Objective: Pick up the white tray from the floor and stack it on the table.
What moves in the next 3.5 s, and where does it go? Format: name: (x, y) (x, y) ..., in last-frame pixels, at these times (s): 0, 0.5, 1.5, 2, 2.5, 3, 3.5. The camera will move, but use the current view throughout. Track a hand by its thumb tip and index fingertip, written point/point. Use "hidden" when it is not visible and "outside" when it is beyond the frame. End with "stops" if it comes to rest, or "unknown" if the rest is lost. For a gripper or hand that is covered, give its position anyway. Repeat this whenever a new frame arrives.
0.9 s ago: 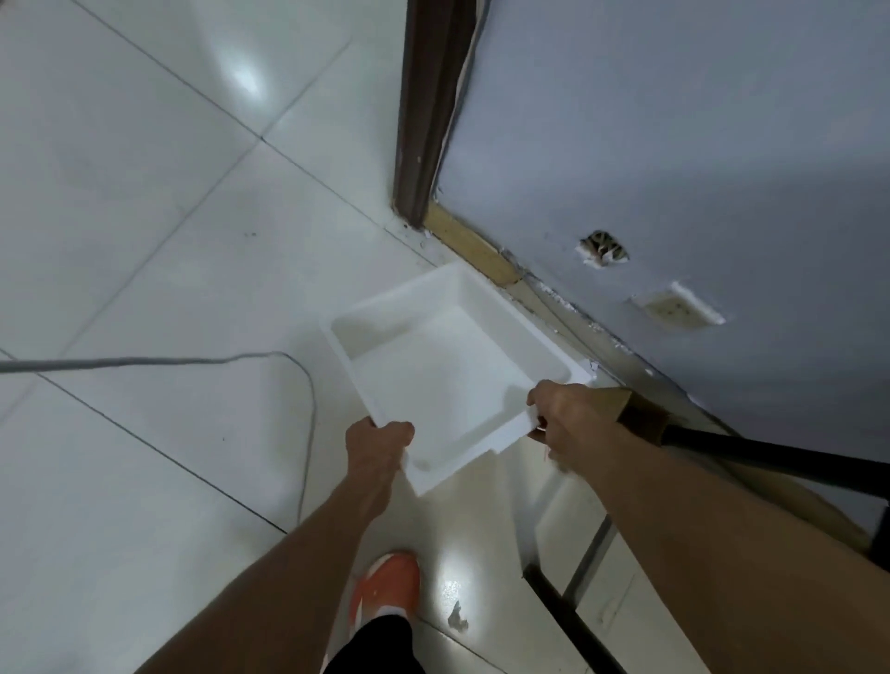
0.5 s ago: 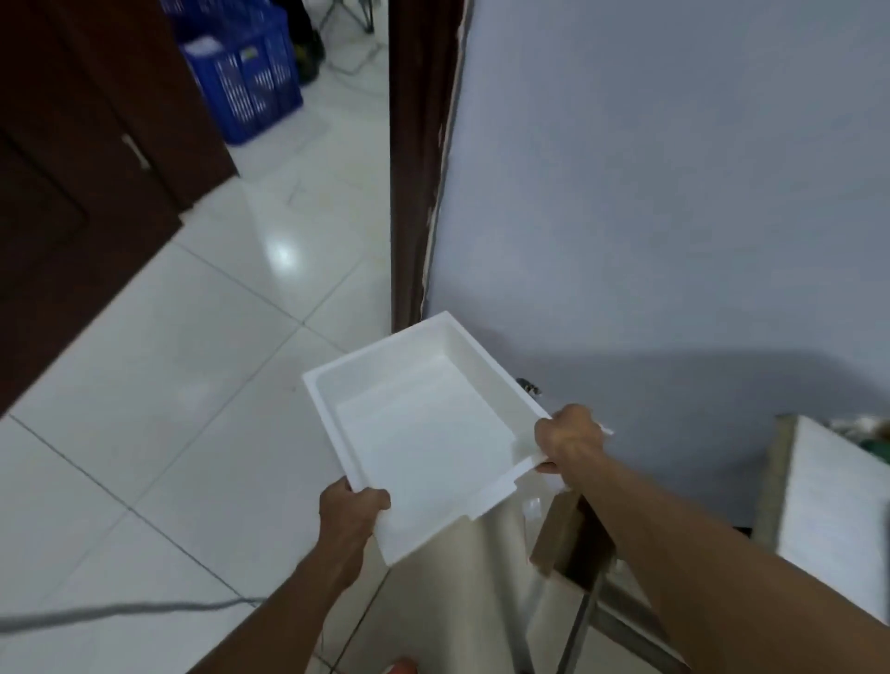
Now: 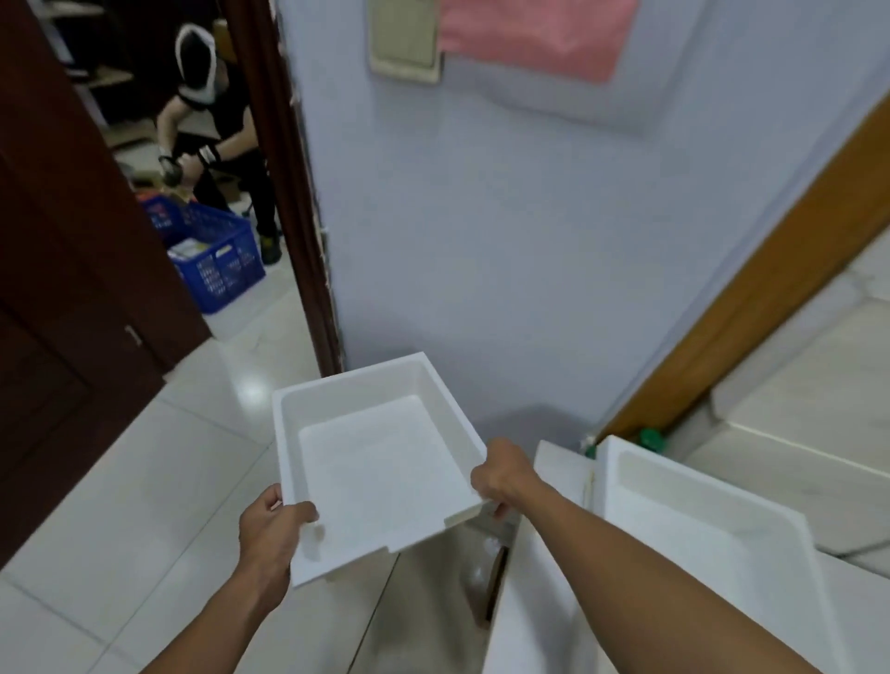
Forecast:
white plastic tray: (378, 466) (506, 459) (750, 594) (784, 623) (753, 634) (737, 629) (773, 657)
left hand: (314, 519)/(310, 503) (410, 523)/(409, 492) (630, 614)/(624, 559) (660, 601)/(641, 511) (637, 610)/(631, 529) (620, 606)/(604, 530) (676, 568)/(671, 511)
right hand: (482, 478)/(479, 472) (638, 509)/(620, 466) outside outside outside outside/(863, 632) outside/(881, 585)

